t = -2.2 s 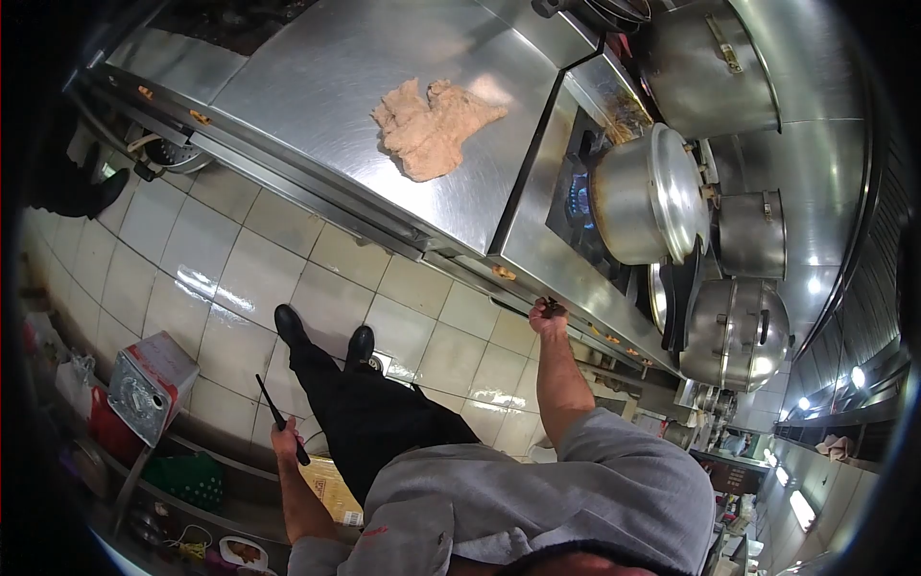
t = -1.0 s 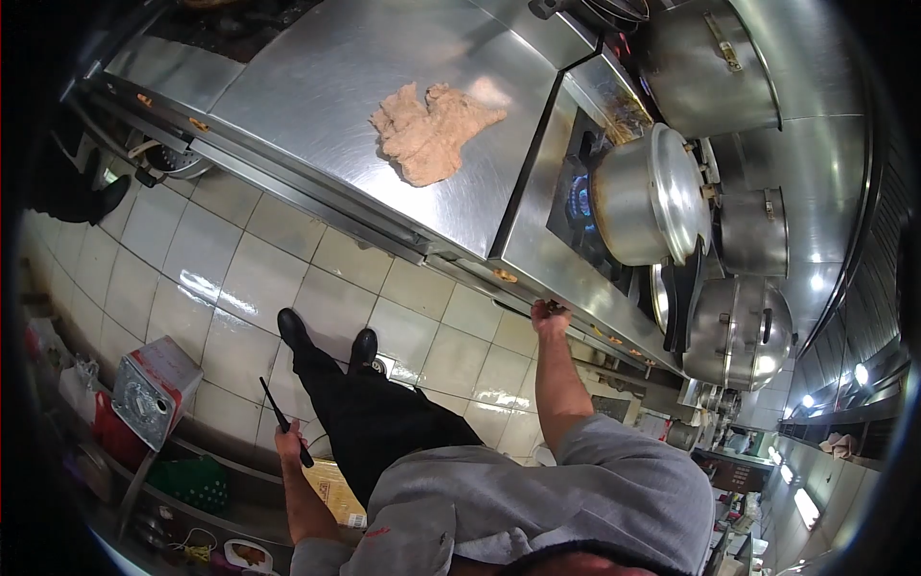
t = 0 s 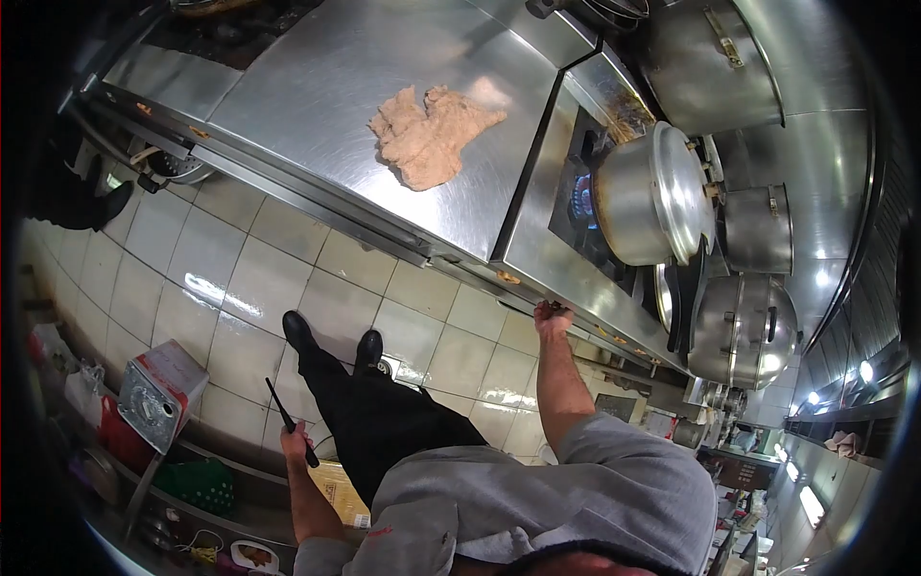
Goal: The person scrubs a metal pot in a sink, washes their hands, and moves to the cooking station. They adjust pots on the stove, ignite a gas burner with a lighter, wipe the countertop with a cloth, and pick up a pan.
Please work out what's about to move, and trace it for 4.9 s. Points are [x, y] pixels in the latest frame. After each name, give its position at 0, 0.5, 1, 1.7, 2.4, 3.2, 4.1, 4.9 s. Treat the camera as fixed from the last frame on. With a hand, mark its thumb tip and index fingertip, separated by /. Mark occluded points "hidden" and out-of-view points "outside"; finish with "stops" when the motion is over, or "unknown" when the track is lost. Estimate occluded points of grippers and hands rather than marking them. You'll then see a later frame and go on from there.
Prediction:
long black gas lighter: [291, 428] [292, 429] [290, 428] [286, 433] [209, 430] hidden hidden hidden
left hand: [300, 417]/[298, 424] [301, 419]/[299, 427] [300, 417]/[298, 424] [294, 421]/[292, 429] [221, 436]/[213, 422] unknown
right hand: [568, 296]/[556, 298] [571, 301]/[565, 299] [558, 300]/[561, 298] [560, 298]/[556, 299] [381, 316]/[382, 312] [143, 265]/[148, 255] [100, 345]/[104, 334] unknown

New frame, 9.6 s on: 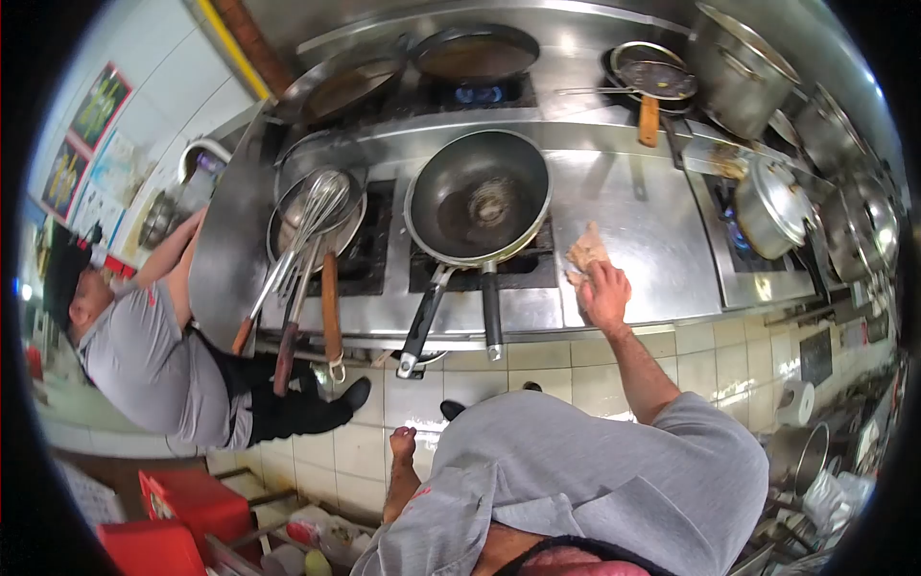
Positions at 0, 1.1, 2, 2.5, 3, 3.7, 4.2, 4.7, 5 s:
left hand: [413, 424]/[409, 424] [420, 435]/[415, 438] [426, 433]/[420, 430] [430, 430]/[423, 429] [439, 412]/[435, 417] [453, 383]/[448, 382] [490, 391]/[485, 385] [640, 376]/[636, 373] [678, 360]/[669, 363]
right hand: [587, 284]/[593, 262] [582, 268]/[589, 245] [587, 269]/[596, 248] [585, 269]/[595, 247] [605, 301]/[623, 276] [614, 473]/[621, 472] [656, 458]/[650, 463] [721, 455]/[718, 456] [744, 443]/[738, 450]

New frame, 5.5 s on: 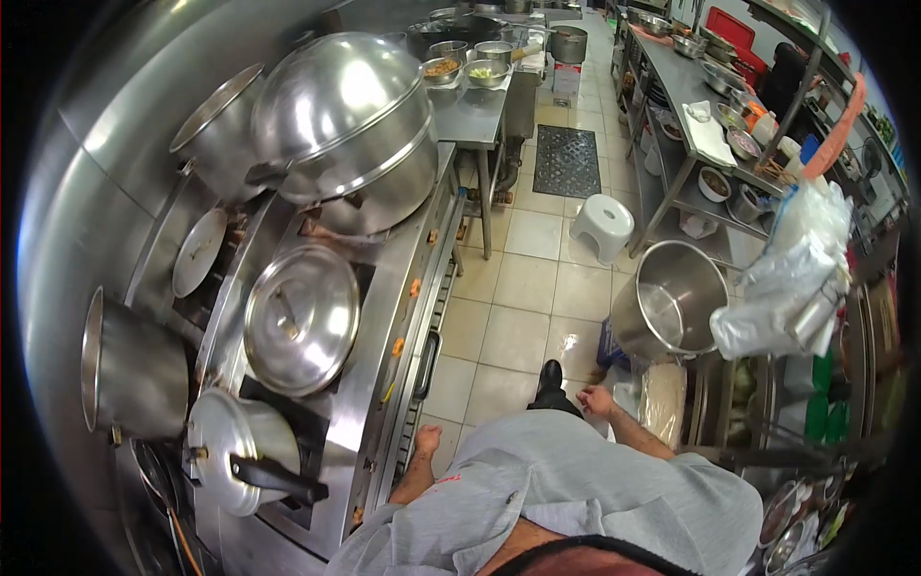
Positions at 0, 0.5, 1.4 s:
left hand: [441, 425]/[436, 427] [470, 350]/[470, 355] [523, 288]/[523, 294]
right hand: [579, 389]/[580, 395] [560, 188]/[559, 196] [381, 65]/[371, 59]

